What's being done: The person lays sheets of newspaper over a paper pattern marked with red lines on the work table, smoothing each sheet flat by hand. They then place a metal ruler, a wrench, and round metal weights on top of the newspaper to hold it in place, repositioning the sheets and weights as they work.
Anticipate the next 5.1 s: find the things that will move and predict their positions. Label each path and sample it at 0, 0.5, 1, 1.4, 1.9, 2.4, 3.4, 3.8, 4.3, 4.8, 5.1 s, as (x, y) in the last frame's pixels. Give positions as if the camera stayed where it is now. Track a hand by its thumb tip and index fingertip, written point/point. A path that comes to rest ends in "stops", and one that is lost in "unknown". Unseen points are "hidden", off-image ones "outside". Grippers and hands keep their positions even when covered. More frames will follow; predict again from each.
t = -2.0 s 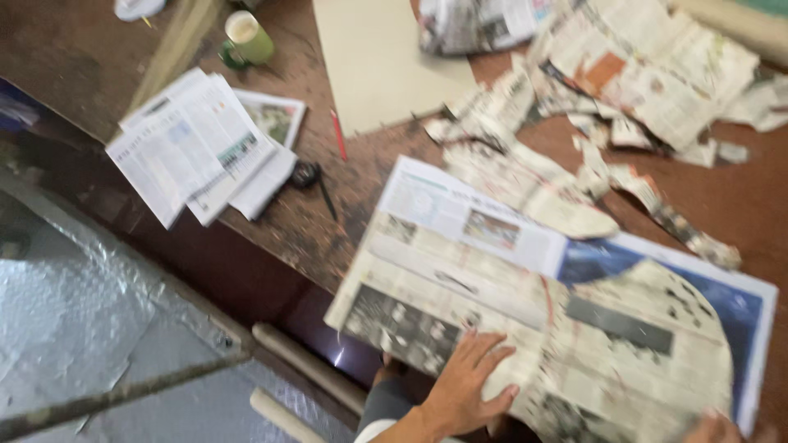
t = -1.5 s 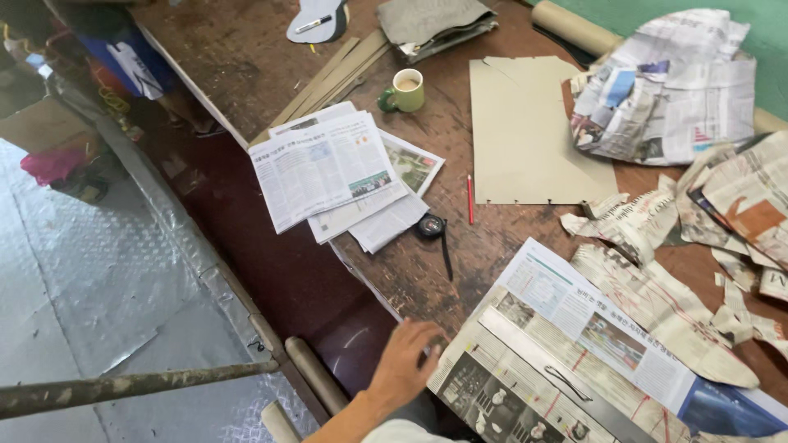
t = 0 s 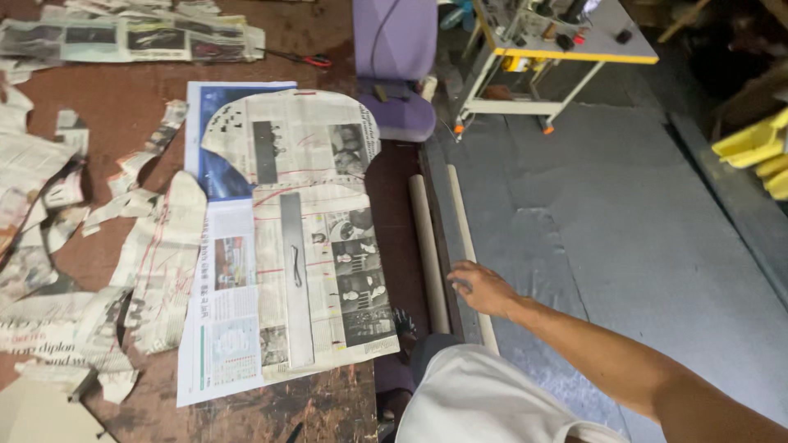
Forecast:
metal wrench: hidden hidden hidden (291, 227) (241, 125) (221, 130) (211, 130) stops
oblong newspaper pattern piece with red writing: (169, 265) (169, 265) (169, 265) (169, 265) (169, 265) (169, 265) (232, 274) (226, 268) (220, 252) (219, 255) (209, 252)
right hand: (455, 288)/(447, 279) (451, 271)/(445, 263) (313, 327)/(289, 326) (319, 237)/(298, 242) (257, 143)/(255, 142) (232, 145)/(231, 132) (228, 198)/(203, 190) (215, 187)/(197, 180) (163, 197)/(140, 186) (182, 213)/(177, 214) (161, 209)/(154, 211)

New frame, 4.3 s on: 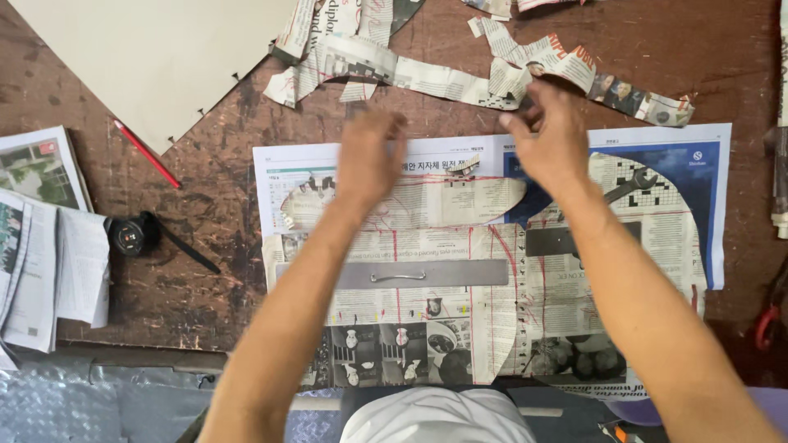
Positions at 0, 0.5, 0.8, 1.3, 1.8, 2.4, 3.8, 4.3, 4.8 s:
oblong newspaper pattern piece with red writing: (412, 202) (406, 203) (409, 192) (409, 192) (422, 225) (418, 224) (460, 226) (483, 190) (438, 200)
left hand: (399, 139)/(397, 121) (431, 200)/(427, 178) (425, 187)/(420, 147) (429, 181)/(429, 141) (435, 202)/(448, 165) (427, 196)/(417, 183) (347, 202)/(341, 189) (199, 376)/(149, 351) (496, 260)/(411, 193)
right hand: (505, 124)/(525, 93) (479, 149)/(478, 141) (485, 125)/(483, 115) (464, 149)/(469, 133) (456, 199)/(451, 183) (459, 196)/(458, 165) (469, 173)/(465, 164) (520, 176)/(507, 152) (462, 184)/(472, 173)

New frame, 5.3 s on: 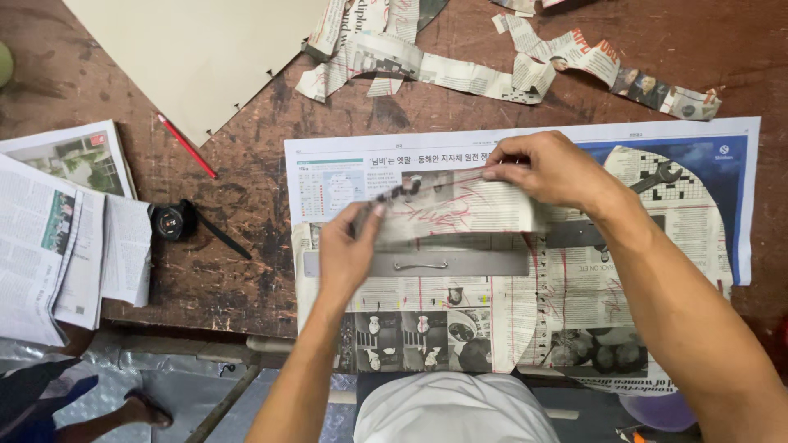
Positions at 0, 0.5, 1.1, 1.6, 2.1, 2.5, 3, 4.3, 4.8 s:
oblong newspaper pattern piece with red writing: (453, 204) (419, 190) (411, 190) (416, 194) (416, 194) (416, 194) (416, 194) (415, 193) (458, 191)
long curved newspaper strip: (428, 69) (428, 69) (428, 69) (428, 69) (439, 81) (437, 133) (435, 140) (425, 141) (421, 143)
left hand: (380, 212)/(384, 216) (330, 185)/(316, 189) (307, 198)/(291, 184) (304, 94)/(287, 81) (323, 99)/(312, 83) (305, 152)/(301, 147) (310, 161)/(299, 155) (302, 172)/(293, 167) (294, 172)/(285, 161)
right hand: (487, 177)/(487, 167) (488, 178)/(481, 160) (504, 178)/(503, 157) (530, 91)/(561, 57) (576, 99)/(601, 48) (576, 147)/(569, 131) (572, 154)/(576, 139) (455, 216)/(444, 193) (485, 226)/(475, 203)

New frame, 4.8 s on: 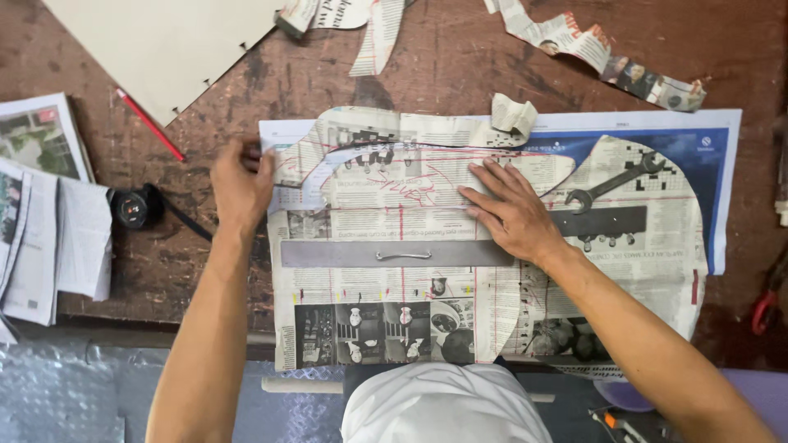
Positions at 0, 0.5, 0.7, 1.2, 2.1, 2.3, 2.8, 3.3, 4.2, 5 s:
left hand: (270, 155)/(261, 143) (381, 216)/(374, 188) (373, 218)/(364, 191) (366, 219)/(358, 191) (357, 216)/(348, 193) (348, 210)/(341, 193) (329, 207)/(325, 196) (328, 215)/(324, 201) (322, 221)/(321, 207) (316, 223)/(310, 211)
right hand: (471, 214)/(460, 191) (481, 218)/(477, 191) (484, 218)/(481, 189) (486, 217)/(481, 189) (484, 216)/(479, 191) (475, 212)/(480, 193) (471, 200)/(478, 185) stops

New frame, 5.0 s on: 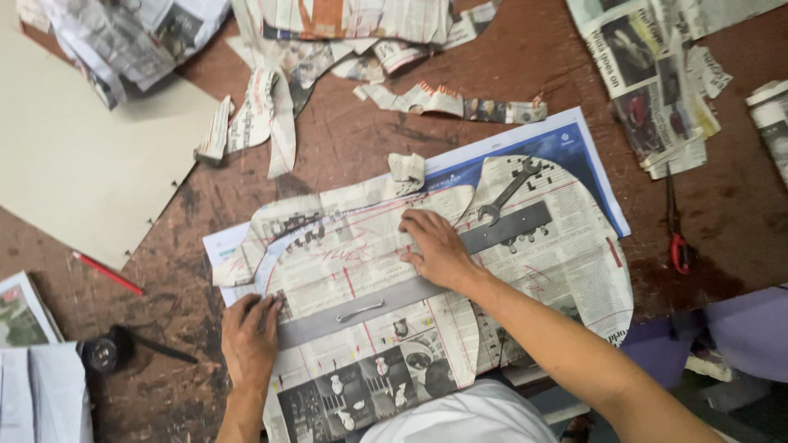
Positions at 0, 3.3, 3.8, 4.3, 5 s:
folded white newspaper sheets: (17, 396) outside outside (27, 442) (27, 442)
left hand: (276, 307)/(268, 298) outside outside outside outside

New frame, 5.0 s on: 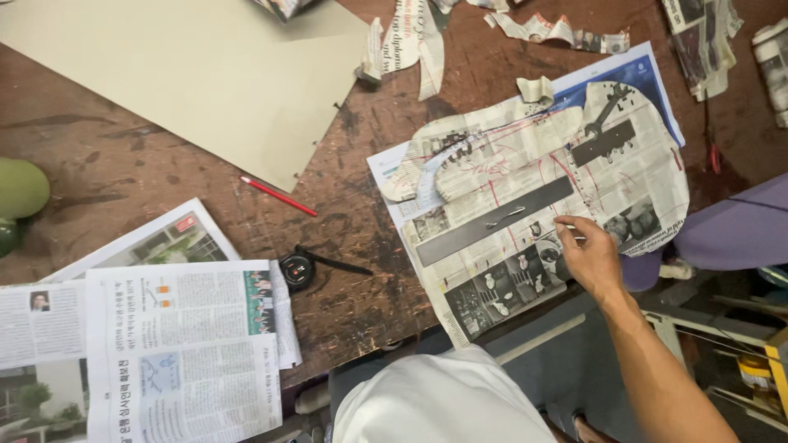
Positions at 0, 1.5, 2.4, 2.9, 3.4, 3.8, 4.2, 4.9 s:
dark metal ring weight: hidden (564, 222) (597, 185) stops
left hand: (125, 373)/(76, 363) (545, 171)/(542, 153) (551, 149)/(562, 129) (557, 147)/(565, 127) (556, 148)/(563, 121) (555, 146)/(564, 119) (569, 146)/(561, 121) (562, 151)/(560, 123)
right hand: (559, 229)/(558, 220) (566, 247)/(562, 202) (593, 193)/(592, 171) (595, 130)/(591, 117) (585, 126)/(585, 116) (582, 130)/(581, 116) (573, 139)/(564, 124) (578, 139)/(564, 127)

